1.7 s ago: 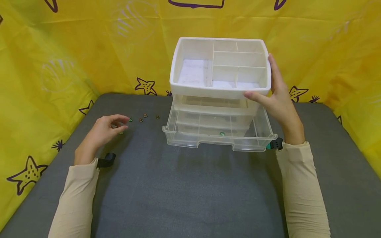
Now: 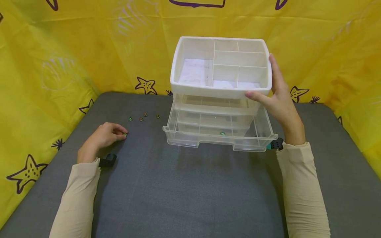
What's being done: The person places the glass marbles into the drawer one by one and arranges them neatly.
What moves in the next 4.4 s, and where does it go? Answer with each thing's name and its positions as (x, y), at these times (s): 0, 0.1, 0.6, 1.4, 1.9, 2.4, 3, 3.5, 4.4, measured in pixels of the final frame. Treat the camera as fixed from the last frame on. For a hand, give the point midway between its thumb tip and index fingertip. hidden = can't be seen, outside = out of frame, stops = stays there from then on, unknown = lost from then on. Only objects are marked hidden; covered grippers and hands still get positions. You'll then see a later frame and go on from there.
yellow-green glass marble: (126, 134) (126, 133) (131, 128) (137, 117) (141, 112) (147, 107) (163, 105) (182, 110) (204, 120)
left hand: (122, 136) (124, 135) (129, 129) (135, 118) (140, 113) (145, 109) (162, 108) (182, 112) (204, 123)

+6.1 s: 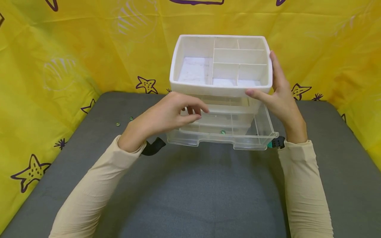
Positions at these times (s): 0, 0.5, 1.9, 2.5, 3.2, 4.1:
left hand: (202, 115) (184, 108) (155, 118) (141, 121) (131, 121) (121, 121)

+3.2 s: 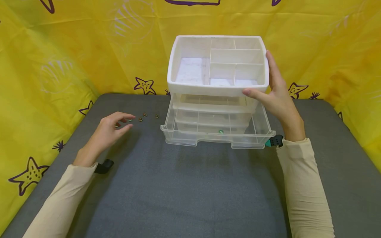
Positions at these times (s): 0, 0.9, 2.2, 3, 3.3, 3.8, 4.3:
yellow glass marble: hidden hidden hidden hidden (127, 121) (135, 113) (141, 111)
left hand: (129, 122) (119, 123) (115, 130) (121, 125) (125, 122) (133, 115) (138, 112)

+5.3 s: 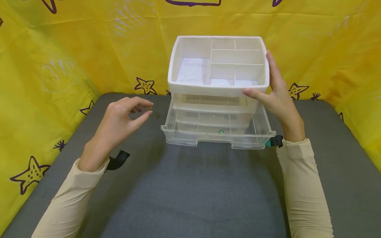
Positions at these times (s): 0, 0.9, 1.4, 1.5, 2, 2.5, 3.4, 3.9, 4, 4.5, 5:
yellow glass marble: (149, 108) (169, 100) (183, 103) (187, 104) (198, 111) (206, 119) (208, 124) (219, 131) stops
left hand: (147, 110) (165, 103) (180, 105) (184, 107) (196, 112) (203, 121) (204, 125) (191, 109) (186, 107) (169, 103) (159, 103)

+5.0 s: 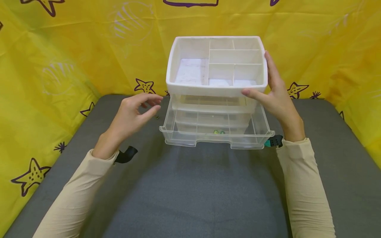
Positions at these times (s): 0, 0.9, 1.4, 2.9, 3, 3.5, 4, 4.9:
reddish-brown glass marble: (140, 120) (140, 120) (140, 120) (141, 124) (142, 124) (148, 118) (151, 111) (155, 105)
left hand: (158, 104) (143, 107) (139, 113) (138, 126) (139, 125) (145, 120) (149, 114) (154, 107)

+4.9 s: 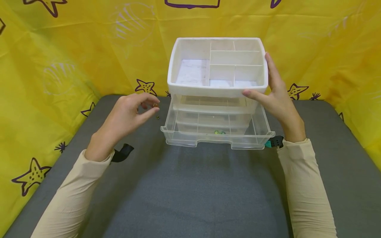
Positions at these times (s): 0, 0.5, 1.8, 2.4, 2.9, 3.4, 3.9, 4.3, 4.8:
reddish-brown glass marble: (156, 105) (160, 102) (195, 114) (202, 120) (203, 125) (206, 132) stops
left hand: (155, 107) (158, 104) (195, 117) (202, 123) (203, 129) (203, 125) (184, 107) (171, 105) (157, 108)

